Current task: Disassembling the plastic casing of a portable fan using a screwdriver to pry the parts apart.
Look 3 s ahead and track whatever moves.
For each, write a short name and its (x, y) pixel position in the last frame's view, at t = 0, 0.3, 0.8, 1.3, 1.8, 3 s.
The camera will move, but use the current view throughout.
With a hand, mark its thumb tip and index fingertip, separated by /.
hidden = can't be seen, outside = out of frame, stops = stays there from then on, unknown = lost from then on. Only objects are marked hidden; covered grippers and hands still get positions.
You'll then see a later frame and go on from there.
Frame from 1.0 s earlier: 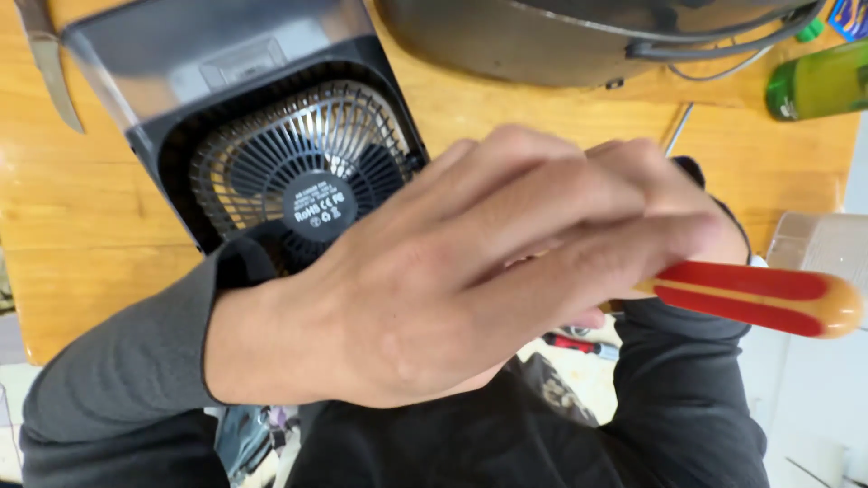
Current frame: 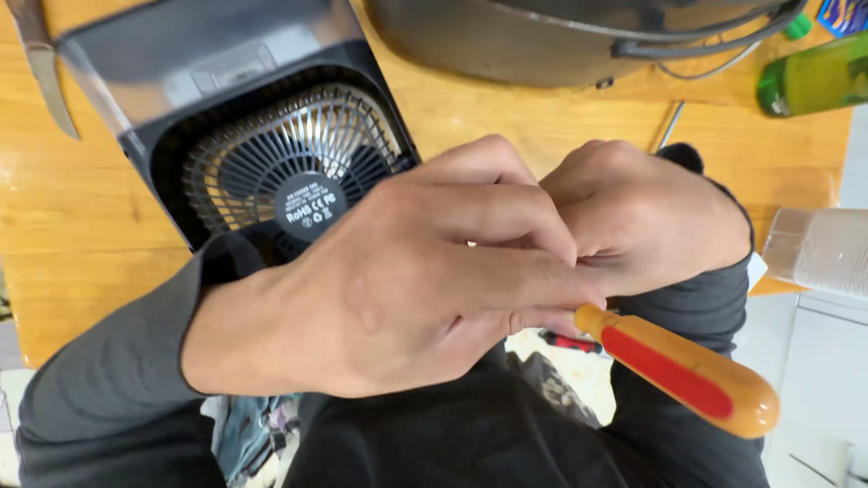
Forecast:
red and orange screwdriver: (597, 323) (592, 331) (590, 320) (587, 321) (571, 296) (826, 76)
left hand: (569, 293)/(614, 285) (572, 306)/(567, 306) (571, 305)/(582, 293) (576, 319)/(586, 294) (576, 304)/(602, 261) (208, 190)/(158, 138)
right hand: (527, 302)/(556, 277) (524, 295)/(544, 278) (531, 307)/(553, 274) (542, 312)/(551, 281) (536, 291)/(553, 275) (763, 195)/(785, 175)

